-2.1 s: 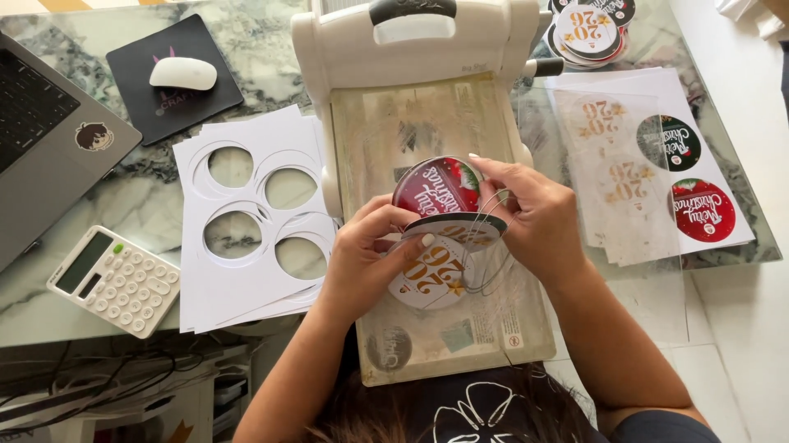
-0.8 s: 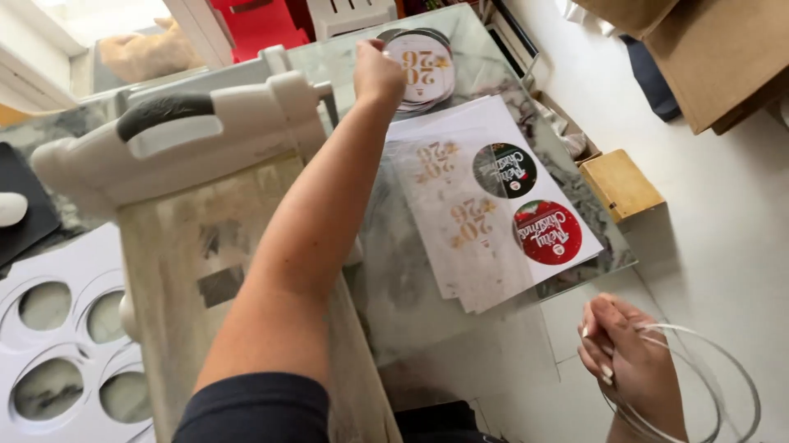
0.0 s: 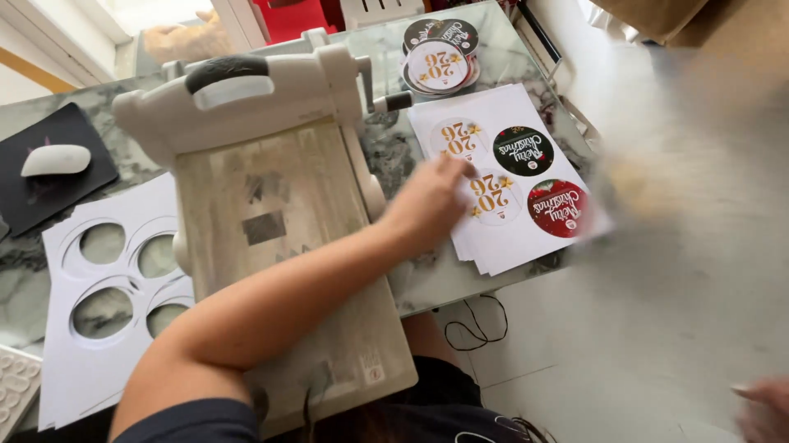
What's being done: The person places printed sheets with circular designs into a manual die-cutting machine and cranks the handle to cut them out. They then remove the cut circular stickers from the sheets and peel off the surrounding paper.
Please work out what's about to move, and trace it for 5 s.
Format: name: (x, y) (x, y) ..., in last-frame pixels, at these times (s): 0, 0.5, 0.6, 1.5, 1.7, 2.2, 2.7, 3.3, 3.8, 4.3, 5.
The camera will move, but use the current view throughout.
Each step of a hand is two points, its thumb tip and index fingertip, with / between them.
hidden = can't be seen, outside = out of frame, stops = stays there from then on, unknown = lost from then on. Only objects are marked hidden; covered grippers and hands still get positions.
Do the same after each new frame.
printed sheet with four circular designs: (505, 176) (513, 174) (513, 169) (286, 274) (290, 270) (298, 263) (303, 256) stops
clear plastic cutting plate: (690, 234) (740, 257) (735, 249) (520, 217) (521, 206) stops
metal ring die: hidden hidden hidden (629, 343) (579, 342) (414, 337) (411, 326) (415, 321) (410, 333) (278, 337) (207, 346)
left hand: (462, 196)/(474, 178) (508, 263)/(505, 254) (521, 240)/(509, 252) (213, 435)/(234, 392) (246, 400)/(236, 331) (274, 378)/(246, 294) (270, 357)/(248, 280) (273, 358)/(250, 279) (272, 362)/(248, 282) (239, 342)/(262, 343) (168, 350)/(214, 321)
right hand: (729, 388)/(772, 415) (768, 404)/outside (770, 424)/(785, 441) (588, 282)/(569, 306) (663, 264)/(620, 285) (364, 269)/(339, 258) (356, 260)/(343, 240) (360, 257)/(345, 238) (362, 264)/(344, 239) (261, 297)/(234, 273) (155, 308)/(138, 304)

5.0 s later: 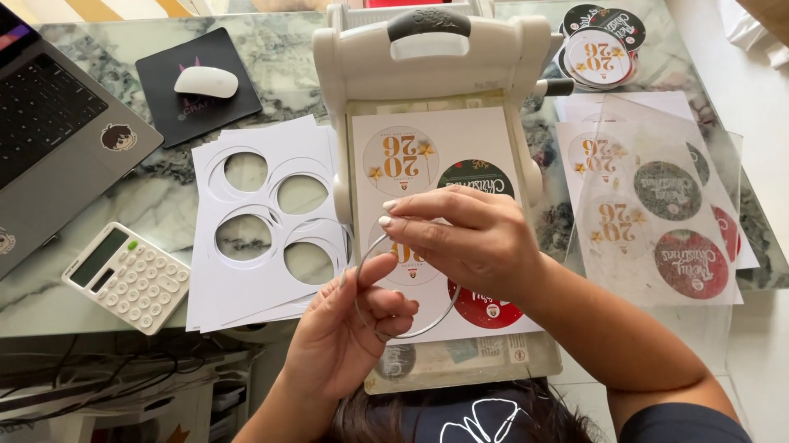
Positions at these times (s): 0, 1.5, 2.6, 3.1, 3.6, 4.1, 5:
metal ring die: (409, 283) (380, 253) (404, 158) stops
metal ring die: hidden (298, 224) (319, 253) (318, 250) stops
metal ring die: hidden (298, 224) (319, 253) (318, 250) stops
metal ring die: hidden (298, 224) (319, 253) (318, 250) stops
left hand: (348, 279)/(390, 261) (263, 256)/(297, 244) (369, 183)/(359, 158) (371, 182)/(363, 158) (368, 179)/(361, 156) (367, 179)/(360, 155) (365, 178)/(355, 153)
right hand: (399, 236)/(387, 229) (391, 195)/(390, 181) (426, 138)/(425, 122) (435, 139)/(421, 123) (441, 168)/(419, 131) (440, 166)/(419, 130) (441, 163)/(422, 123)

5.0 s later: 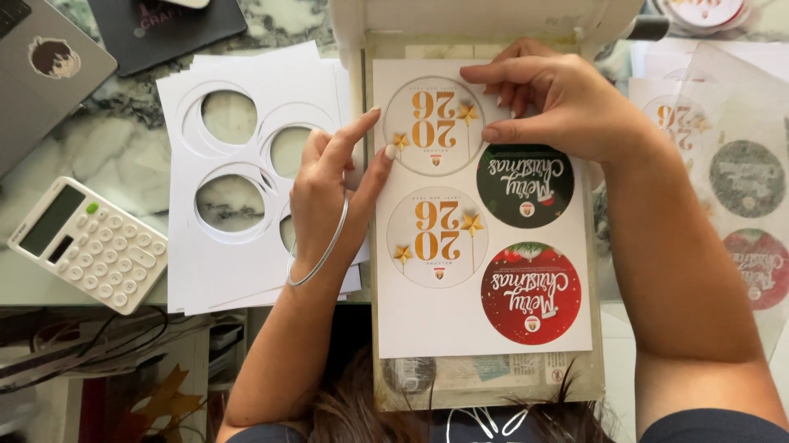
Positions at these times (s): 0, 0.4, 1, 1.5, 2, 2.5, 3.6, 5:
metal ring die: (319, 240) (365, 382) (456, 429) (468, 276) (488, 286) (489, 285) (520, 177) (525, 180)
metal ring die: (319, 240) (365, 382) (453, 422) (326, 258) (352, 342) (326, 353) (283, 371) (367, 287)
metal ring die: (319, 240) (365, 382) (453, 422) (326, 258) (352, 342) (326, 353) (311, 396) (376, 308)
left hand: (386, 153)/(374, 116) outside outside (356, 274)/(407, 261) (428, 336)/(445, 308) (384, 328)/(408, 301) (414, 291)/(450, 281) (437, 211)/(479, 193)
right hand: (486, 136)/(466, 74) (435, 268)/(401, 226) (468, 337)/(459, 322) (561, 233)/(576, 225) (539, 231)/(556, 225) (551, 228)/(573, 220) (558, 147)/(566, 149) (557, 140)/(572, 139)

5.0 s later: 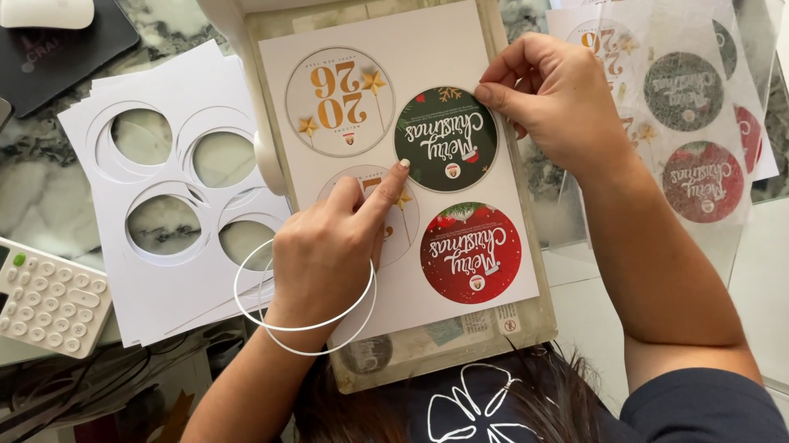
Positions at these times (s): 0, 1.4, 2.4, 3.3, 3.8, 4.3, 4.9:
metal ring die: (304, 283) outside (357, 235) (366, 222) stops
metal ring die: (318, 302) outside (255, 374) (262, 354) stops
left hand: (364, 190)/(400, 163) outside (335, 278)/(298, 232) (343, 263)/(313, 219) stops
right hand: (474, 91)/(488, 86) (387, 398)/(370, 378) (411, 284)/(393, 255) (432, 294)/(418, 257) stops

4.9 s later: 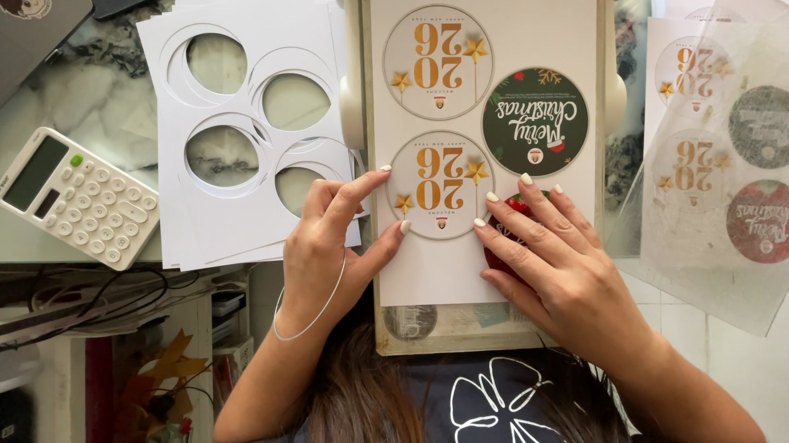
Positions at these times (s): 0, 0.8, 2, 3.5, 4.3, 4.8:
metal ring die: (309, 295) (309, 294) (293, 304) (599, 427) (532, 241) (530, 239)
left hand: (403, 226)/(382, 175) (400, 226)/(382, 172) (375, 228)/(353, 179) outside (448, 276)/(482, 270) (446, 277)/(483, 265)
right hand: (486, 271)/(480, 228) (485, 272)/(479, 230) (511, 183)/(564, 69) (564, 337)/(548, 320) (577, 216)/(586, 210) (578, 218)/(588, 208)

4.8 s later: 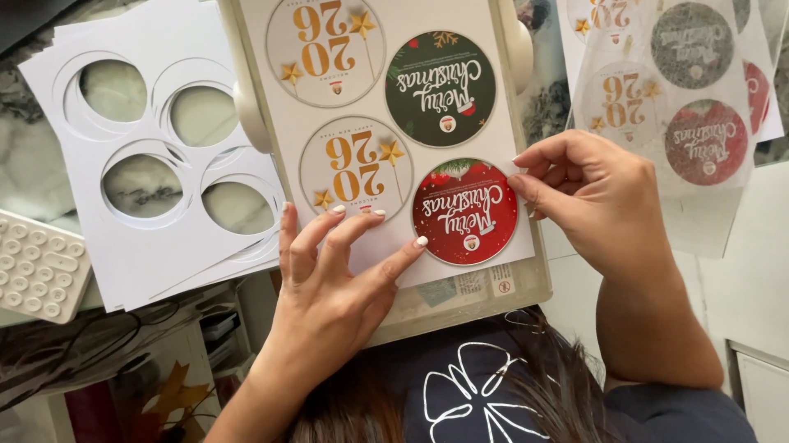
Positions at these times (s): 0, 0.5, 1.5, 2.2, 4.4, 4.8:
clear plastic cutting plate: (666, 105) (666, 105) (666, 105) (666, 105) (733, 92) (717, 63)
left hand: (389, 266)/(420, 247) (387, 267)/(418, 249) (383, 269)/(416, 247) (386, 270)/(414, 249) (308, 284)/(312, 231) (307, 295)/(302, 238)
right hand: (511, 179)/(520, 168) (513, 179)/(520, 166) (512, 184)/(520, 166) (476, 269)/(497, 162) outside (767, 202)/(762, 202)

